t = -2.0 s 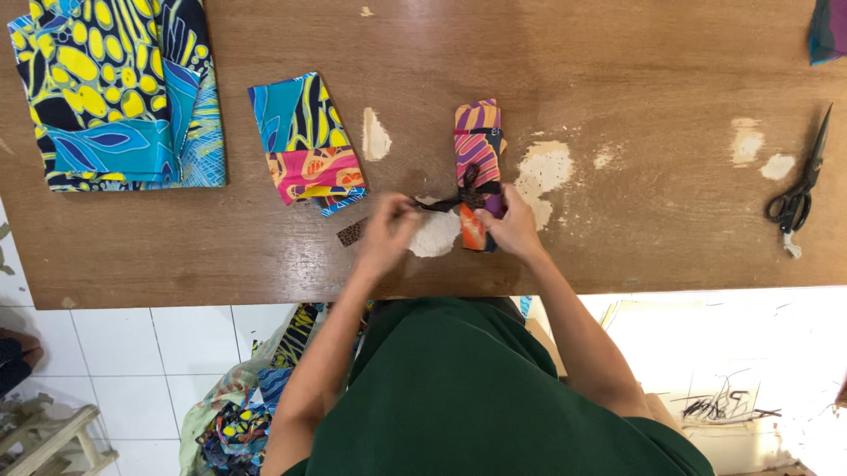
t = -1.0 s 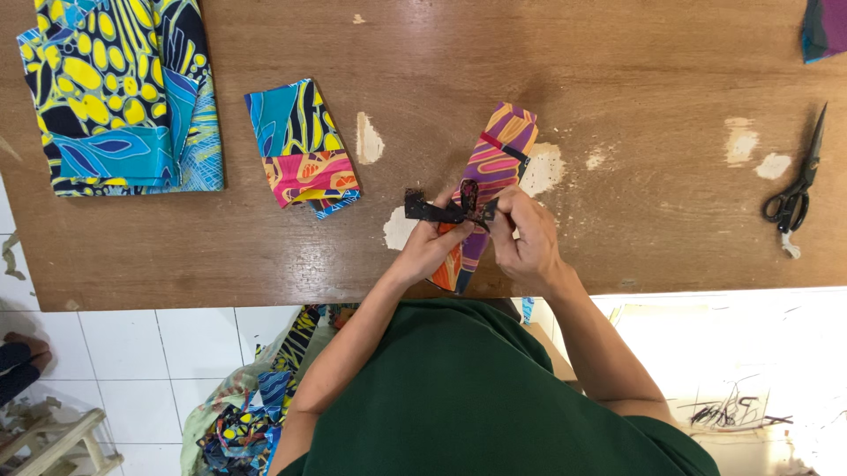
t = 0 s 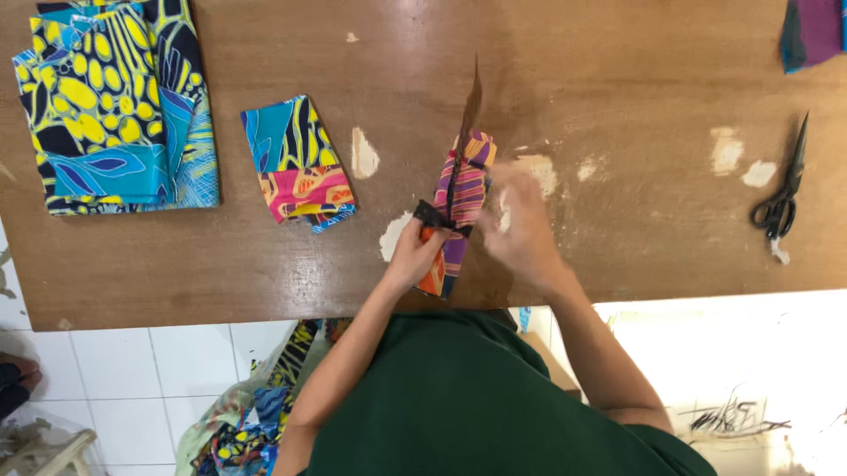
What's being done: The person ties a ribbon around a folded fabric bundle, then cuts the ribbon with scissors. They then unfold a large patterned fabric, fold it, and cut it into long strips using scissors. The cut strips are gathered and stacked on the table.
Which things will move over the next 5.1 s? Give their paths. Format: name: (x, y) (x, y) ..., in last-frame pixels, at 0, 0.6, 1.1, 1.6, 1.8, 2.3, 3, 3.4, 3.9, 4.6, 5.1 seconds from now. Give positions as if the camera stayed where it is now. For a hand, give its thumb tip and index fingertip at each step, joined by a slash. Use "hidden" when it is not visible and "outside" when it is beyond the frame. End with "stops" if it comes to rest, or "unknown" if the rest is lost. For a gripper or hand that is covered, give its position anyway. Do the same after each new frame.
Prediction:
purple and orange folded fabric bundle: (459, 205) (462, 197) (451, 184) (443, 179) (443, 179) (443, 179) (443, 179) (443, 179) (457, 182) (473, 179) (427, 197)
dark brown patterned ribbon: (447, 218) (454, 219) (486, 201) (408, 185) (413, 184) (416, 188) (416, 188) (356, 164) (387, 173) stops
small teal, yellow and pink folded fabric: (298, 161) (298, 161) (298, 161) (298, 161) (298, 161) (282, 178) (265, 216) (189, 296) (354, 215) (410, 190) (460, 178)
left hand: (445, 226)/(448, 216) (445, 221)/(454, 204) (432, 199)/(427, 181) (352, 158)/(378, 169) (299, 171)/(325, 176) (324, 221)/(325, 219) (290, 214)/(286, 202) (213, 285)/(190, 282) (354, 233)/(337, 194) (401, 196)/(396, 169) (422, 216)/(415, 183)
right hand: (470, 211)/(483, 179) (465, 263)/(465, 242) (574, 194)/(575, 183) (478, 217)/(487, 201) (457, 221)/(463, 205) (326, 190)/(335, 188) (293, 211)/(296, 175) (359, 155)/(371, 159) (438, 227)/(446, 218) (472, 238)/(466, 233) (455, 260)/(462, 256)

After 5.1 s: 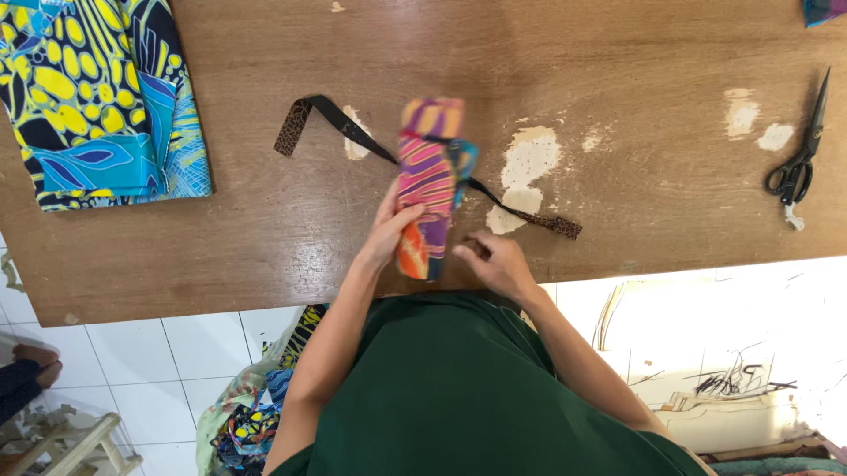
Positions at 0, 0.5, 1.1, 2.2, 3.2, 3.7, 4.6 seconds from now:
purple and orange folded fabric bundle: (426, 185) (464, 164) (462, 151) (461, 150) (484, 160) (484, 160) (492, 160)
dark brown patterned ribbon: (389, 157) (427, 162) (457, 137) (472, 192) (478, 173) (503, 176) (492, 183)
small teal, yellow and pink folded fabric: (461, 165) (498, 142) hidden hidden hidden hidden hidden
left hand: (420, 205)/(414, 171) (403, 156)/(385, 175) (455, 164)/(463, 157) (458, 176)/(461, 170) (390, 140)/(416, 148) (475, 174)/(471, 170) (474, 183)/(471, 185)
right hand: (456, 251)/(463, 247) (502, 213)/(515, 197) (469, 166)/(482, 165) (471, 177)/(469, 174) (507, 189)/(513, 189) (504, 191)/(510, 189) (496, 192)/(493, 180)

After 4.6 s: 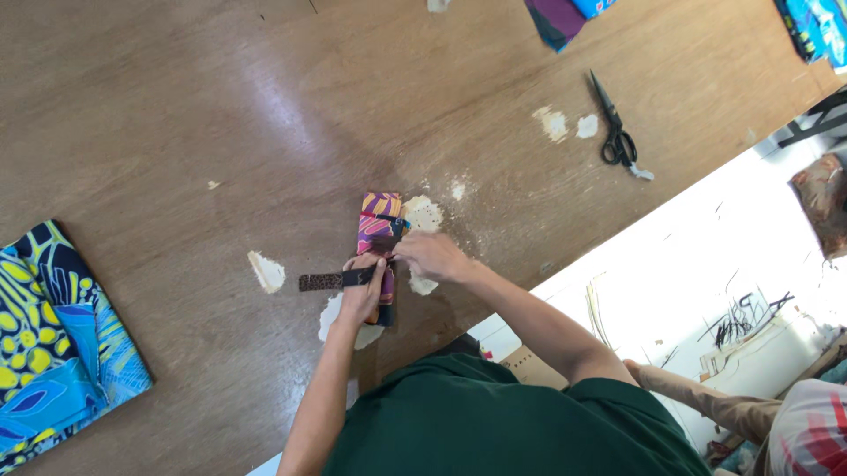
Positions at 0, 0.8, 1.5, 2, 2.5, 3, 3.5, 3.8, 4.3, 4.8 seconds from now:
purple and orange folded fabric bundle: (379, 243) (373, 242) (361, 229) (361, 229) (361, 229) (361, 229) (361, 229) (361, 229) (348, 226) (347, 230)
dark brown patterned ribbon: (368, 271) (377, 256) (387, 249) (355, 257) (345, 248) (349, 250) (354, 258) (372, 258) (354, 248) (356, 246)
black tailor scissors: (614, 127) (614, 127) (614, 127) (603, 98) (597, 136) (449, 219) (440, 210) (466, 228) (412, 256) (409, 248)
left hand: (382, 263)/(383, 265) (388, 262)/(384, 254) (371, 261)/(365, 262) (284, 270)/(293, 264) (295, 229)/(313, 231) (318, 227)/(338, 235) (356, 299)/(359, 275) (376, 264)/(378, 256) (348, 259)/(342, 243) (347, 259)/(348, 240)
right hand: (402, 264)/(395, 255) (415, 278)/(422, 276) (421, 231)/(413, 229) (584, 140)/(594, 116) (588, 151)/(609, 130) (468, 260)/(484, 236) (450, 248)/(479, 238) (470, 263)/(499, 260) (433, 300)/(454, 265) (426, 276)/(442, 259)

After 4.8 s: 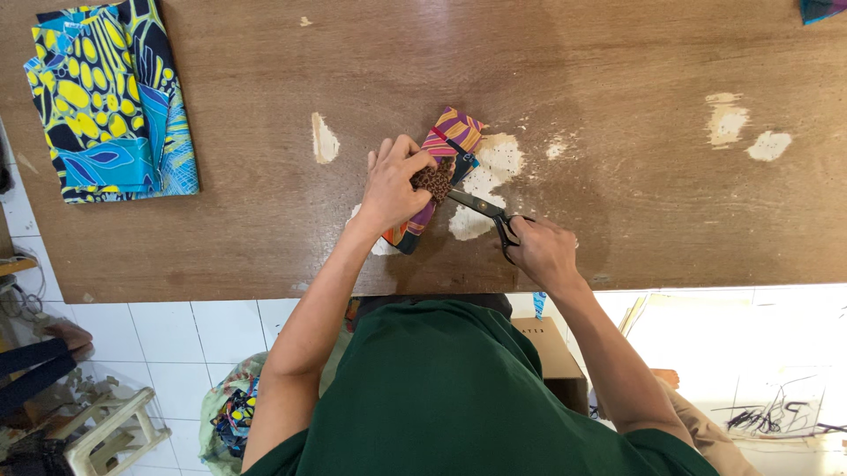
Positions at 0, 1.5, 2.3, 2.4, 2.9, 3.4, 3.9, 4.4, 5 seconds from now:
purple and orange folded fabric bundle: (438, 167) (320, 275) (349, 323) (334, 313) hidden hidden hidden hidden hidden
dark brown patterned ribbon: (435, 178) (333, 294) (339, 320) hidden hidden hidden hidden hidden hidden
black tailor scissors: (492, 213) (542, 139) stops
left hand: (420, 189)/(430, 168) (341, 312)/(328, 303) (340, 325)/(328, 338) (331, 330)/(329, 343) (376, 356)/(392, 348) (407, 324)/(414, 324) (460, 353)/(460, 352) (595, 292)/(597, 284) (784, 110)/(773, 95)
right hand: (492, 243)/(517, 233) (473, 240)/(471, 209) (493, 234)/(499, 202) (491, 231)/(496, 199) (454, 224)/(457, 191) (386, 219)/(399, 183) (486, 322)/(490, 319) (689, 286)/(685, 286) outside

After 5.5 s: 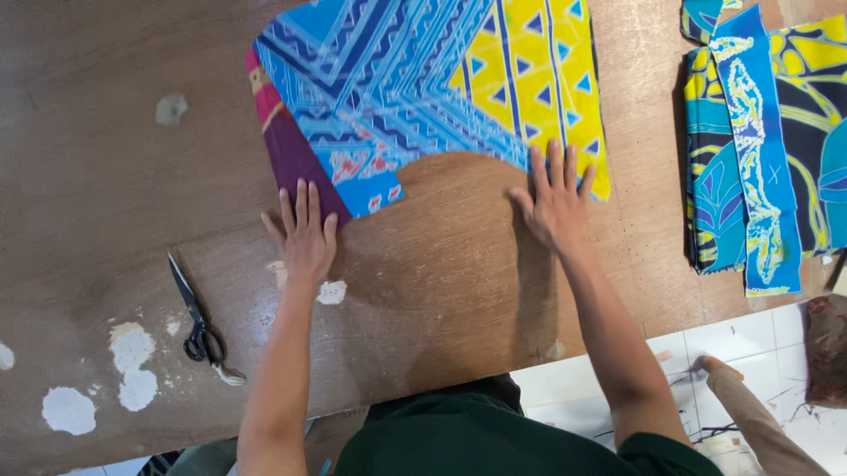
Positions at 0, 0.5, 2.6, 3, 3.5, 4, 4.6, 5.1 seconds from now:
large blue and yellow patterned layered fabric: (423, 86) (401, 212) (414, 231) (397, 234) (433, 219) (440, 202) (435, 204) (399, 197)
left hand: (331, 216)/(309, 186) (372, 271)/(355, 241) (459, 344)/(455, 314) (346, 182)/(335, 149) (361, 311)/(360, 298) (351, 289)/(353, 285) (324, 274)/(334, 260) (252, 266)/(260, 260)
right hand: (511, 188)/(538, 146) (422, 252)/(428, 213) unknown

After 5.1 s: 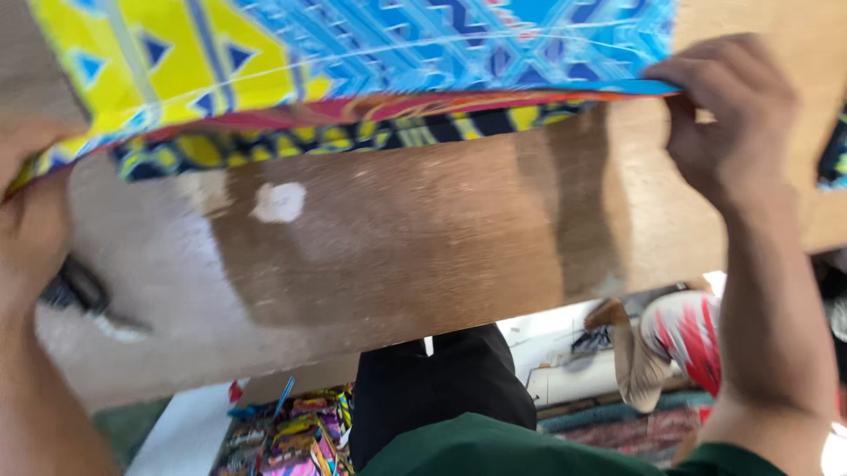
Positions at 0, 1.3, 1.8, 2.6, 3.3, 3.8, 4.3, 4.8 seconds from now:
large blue and yellow patterned layered fabric: (371, 46) (372, 97) (383, 109) (295, 3) (385, 83) (347, 78) (411, 88) (370, 97)
left hand: (58, 170)/(73, 157) (104, 256)/(134, 243) (174, 274)/(180, 259) (1, 162)/outside (196, 248)/(198, 235) (144, 242)/(143, 237) (221, 245)/(223, 229) (156, 257)/(170, 234)
right hand: (681, 95)/(659, 86) (646, 166)/(633, 165) (654, 154)/(651, 151) (687, 121)/(671, 116) (659, 149)/(629, 138) (705, 115)/(688, 102) (720, 157)/(679, 141) (695, 137)/(665, 130)

